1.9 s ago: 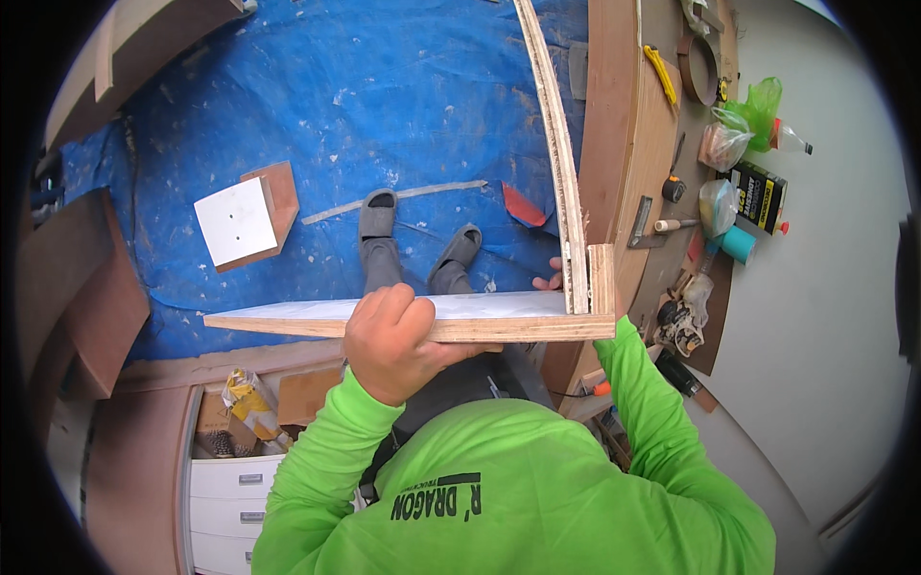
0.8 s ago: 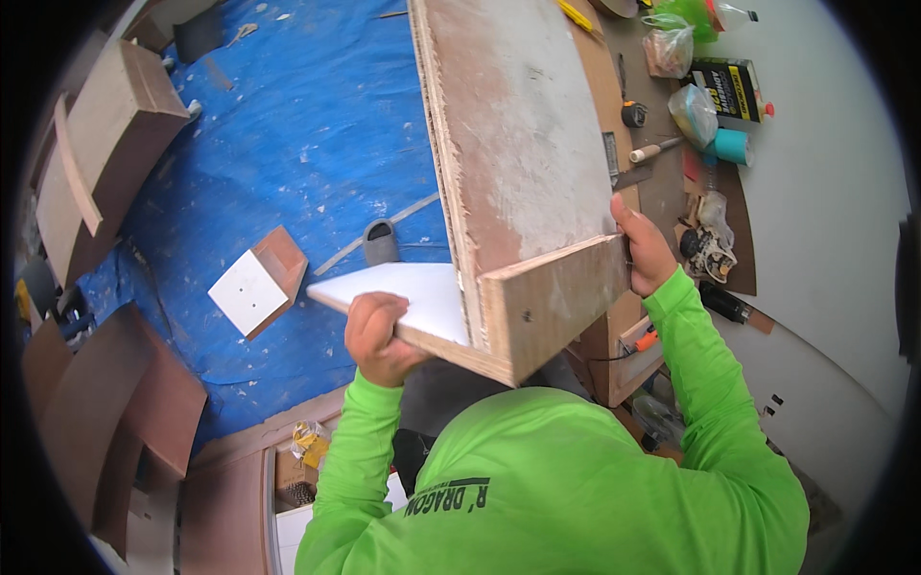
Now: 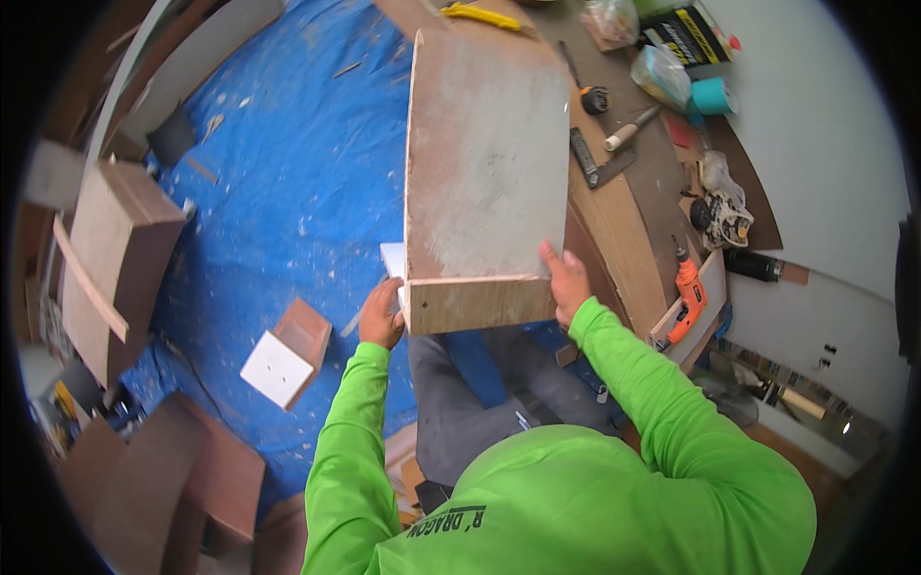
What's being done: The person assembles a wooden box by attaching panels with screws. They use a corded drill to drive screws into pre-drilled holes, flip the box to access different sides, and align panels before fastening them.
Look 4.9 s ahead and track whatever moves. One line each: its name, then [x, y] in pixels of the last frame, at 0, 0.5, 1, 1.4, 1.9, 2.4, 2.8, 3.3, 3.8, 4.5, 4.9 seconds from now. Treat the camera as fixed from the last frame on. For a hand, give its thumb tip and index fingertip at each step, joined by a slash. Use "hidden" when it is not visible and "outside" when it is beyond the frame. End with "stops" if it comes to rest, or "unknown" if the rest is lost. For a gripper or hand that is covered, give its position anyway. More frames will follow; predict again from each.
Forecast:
L-shaped plywood panel assembly: [482, 201] [566, 257] [589, 263] [590, 246] [602, 247] [598, 242] [606, 249] [605, 245] [597, 249] stops
orange corded drill: [689, 292] [689, 292] [689, 292] [689, 292] [689, 292] [672, 287] [715, 299] [685, 293] [655, 278] [658, 272] [653, 285]
left hand: [412, 304]/[396, 282] [442, 313]/[441, 287] [482, 289]/[483, 263] [475, 264]/[458, 235] [542, 283]/[518, 274] [550, 281]/[502, 278] [571, 277]/[509, 277] [582, 285]/[511, 284] [585, 291]/[514, 286] stops
right hand: [543, 243]/[535, 247] [587, 329]/[570, 330] [604, 324]/[588, 325] [605, 300]/[586, 305] [671, 332]/[664, 336] [677, 301]/[666, 300] [721, 319]/[712, 308] [708, 326]/[705, 277] [692, 308]/[681, 252] [698, 299]/[684, 246] [694, 309]/[681, 262]

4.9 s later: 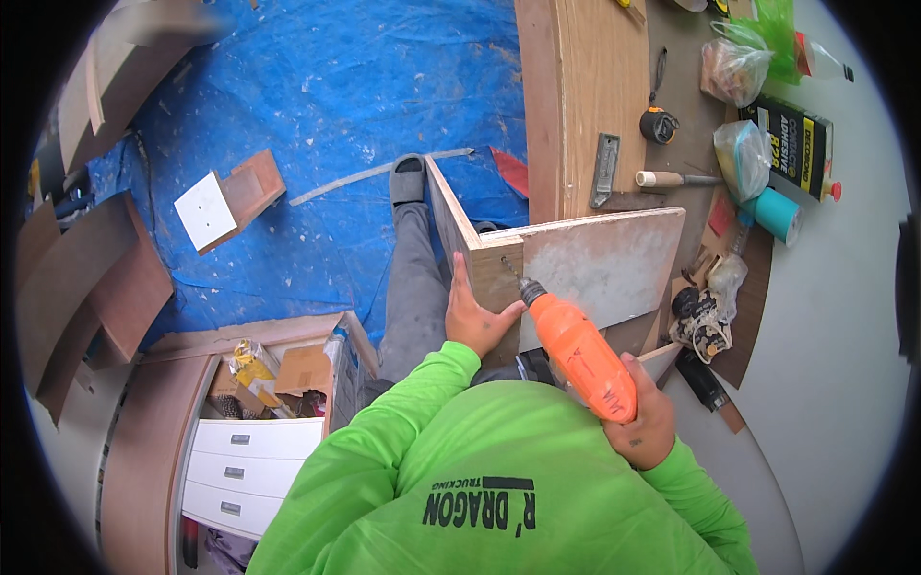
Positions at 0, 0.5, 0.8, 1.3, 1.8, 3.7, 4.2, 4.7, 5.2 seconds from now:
orange corded drill: [583, 354] [584, 345] [571, 344] [560, 350] [549, 354] [561, 347] [571, 357] [568, 360] [560, 361]
right hand: [608, 406]/[628, 354] [582, 419]/[617, 338] [570, 414]/[602, 332] [559, 424]/[595, 339] [555, 432]/[585, 339] [553, 428]/[596, 334] [566, 447]/[613, 350] [555, 451]/[609, 357] [553, 457]/[605, 349]

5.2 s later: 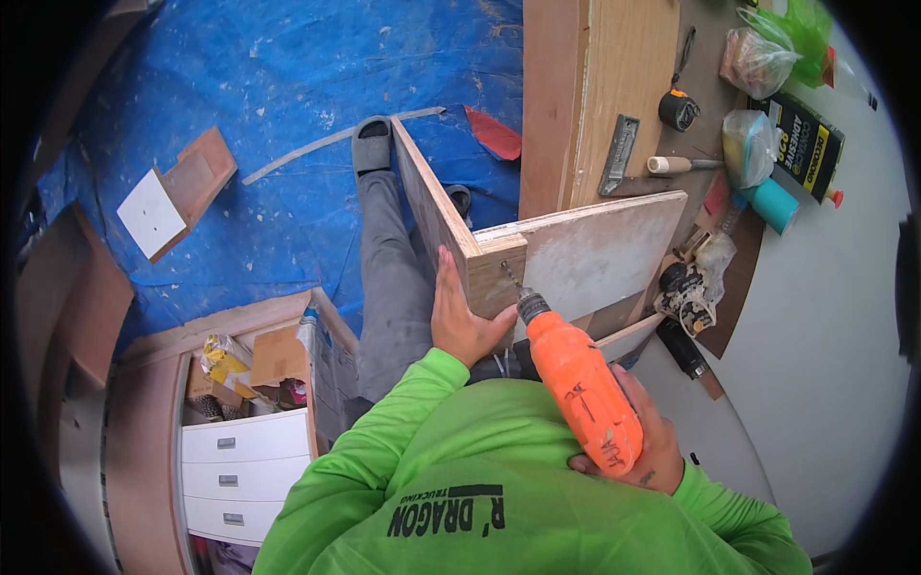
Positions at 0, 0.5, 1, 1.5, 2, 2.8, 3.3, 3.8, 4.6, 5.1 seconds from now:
L-shaped plywood panel assembly: [554, 261] [554, 261] [553, 259] [558, 257] [558, 249] [559, 242] [571, 255] [566, 248] stops
orange corded drill: [583, 388] [582, 387] [639, 379] [672, 386] [648, 386] [619, 369] [607, 358] [604, 352] [589, 341] [596, 349]
right hand: [571, 473]/[623, 366] [571, 472]/[623, 367] [624, 457]/[656, 376] [671, 414]/[653, 374] [642, 390]/[620, 370] [610, 373]/[591, 352] [587, 357]/[573, 346] [578, 350]/[562, 342] [559, 346]/[559, 346] [526, 369]/[516, 374]

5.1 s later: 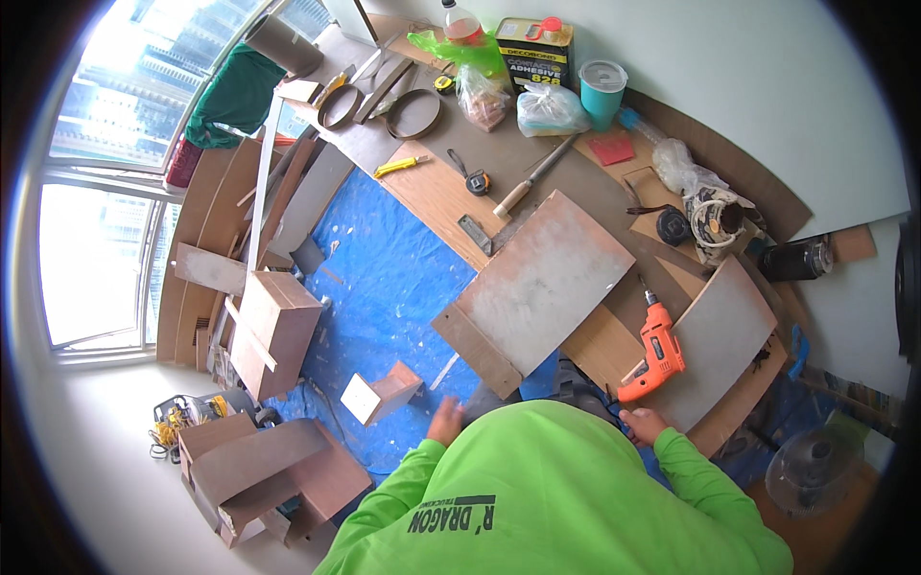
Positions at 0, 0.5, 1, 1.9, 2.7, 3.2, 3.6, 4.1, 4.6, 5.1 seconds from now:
left hand: [461, 407]/[455, 393] [462, 425]/[462, 420] [424, 434]/[425, 433] [401, 488]/[434, 473] [387, 452]/[382, 450] [403, 447]/[396, 447] [401, 454]/[399, 446] [408, 455]/[408, 448] [415, 451]/[414, 444] [424, 330]/[422, 324]
right hand: [620, 413]/[626, 427] [618, 415]/[624, 424] [561, 473]/[548, 480] [588, 477]/[588, 478] [608, 464]/[607, 465] [606, 461]/[605, 462] [610, 460]/[604, 472] [600, 461]/[601, 455] [601, 454]/[604, 450] [521, 392]/[533, 383]

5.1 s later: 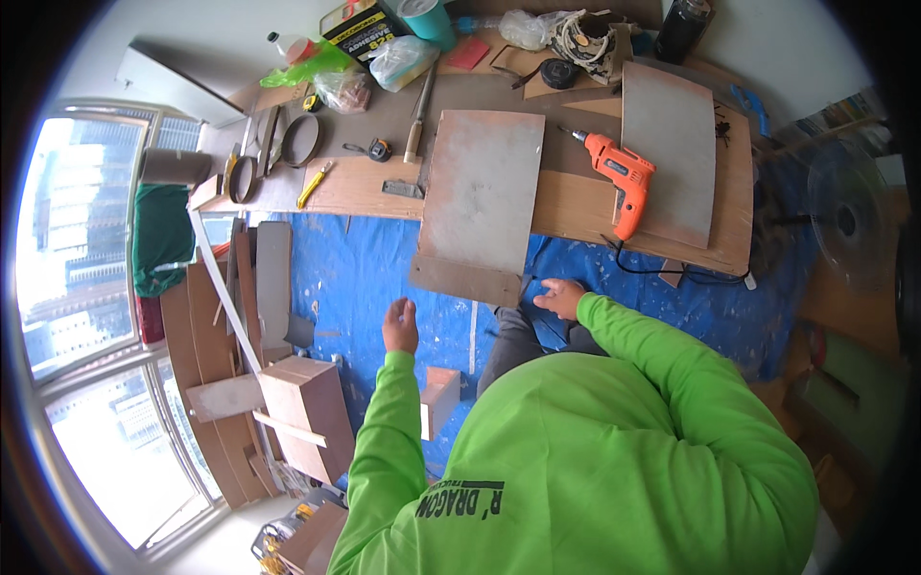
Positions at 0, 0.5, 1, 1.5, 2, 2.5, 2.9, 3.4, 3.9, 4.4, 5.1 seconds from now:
L-shaped plywood panel assembly: [479, 204] [482, 208] [487, 175] [485, 152] [486, 153] [493, 153] [481, 158] stops
small black screw: hidden hidden hidden hidden hidden hidden hidden hidden hidden [669, 181] [589, 214]
left hand: [410, 301]/[407, 300] [430, 247]/[425, 263] [437, 215]/[428, 232] [454, 259]/[455, 219] [449, 242]/[456, 202] [453, 238]/[458, 201] [453, 276]/[455, 276] [510, 355]/[502, 351] [547, 323]/[539, 330] [637, 165]/[660, 175] [594, 216]/[604, 219]
right hand: [532, 301]/[540, 290] [514, 304]/[527, 291] [529, 266]/[534, 256] [539, 238]/[544, 257] [531, 238]/[536, 252] [530, 239]/[545, 251] [647, 232]/[647, 238] [711, 119]/[709, 116] [733, 109]/[731, 113] [654, 177]/[650, 164] [620, 185]/[614, 183]

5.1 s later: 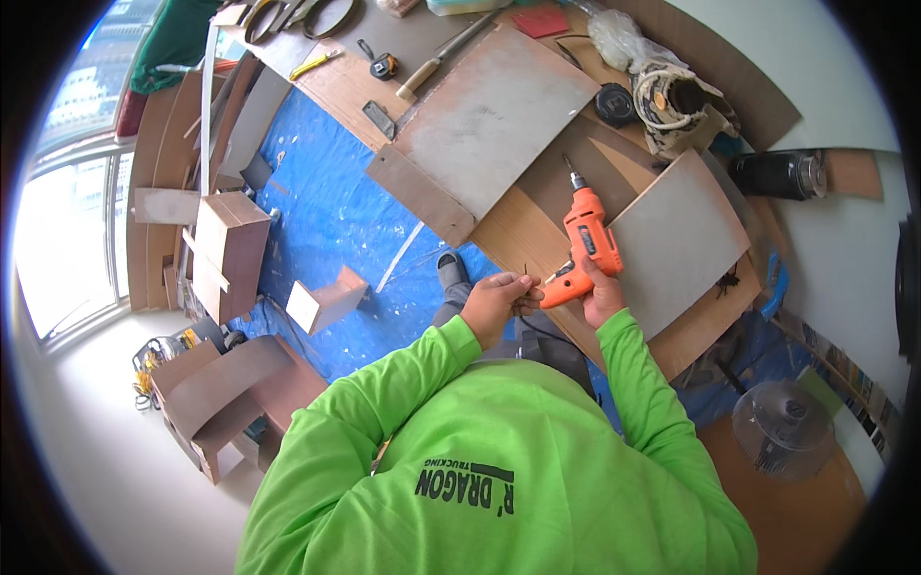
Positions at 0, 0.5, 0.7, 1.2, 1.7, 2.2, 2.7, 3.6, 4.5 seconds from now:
orange corded drill: [587, 240] [616, 278] [597, 314] [571, 311] [540, 311] [548, 295] [517, 279] [466, 254] [448, 223]
small black screw: [525, 270] [498, 257] [487, 251] [481, 253] [484, 247] [487, 247] [472, 235] [452, 220] [391, 217]
left hand: [527, 277]/[536, 285] [478, 252]/[490, 254] [477, 243]/[490, 244] [473, 244]/[485, 248] [478, 240]/[489, 244] [484, 243]/[494, 250] [472, 236]/[484, 239] [461, 220]/[474, 225] [458, 234]/[451, 206]
right hand: [586, 258]/[586, 248] [622, 335]/[629, 280] [606, 372]/[619, 315] [586, 366]/[599, 312] [561, 364]/[579, 307] [562, 352]/[584, 292] [525, 340]/[553, 269] [500, 303]/[494, 229] [488, 271]/[481, 204]

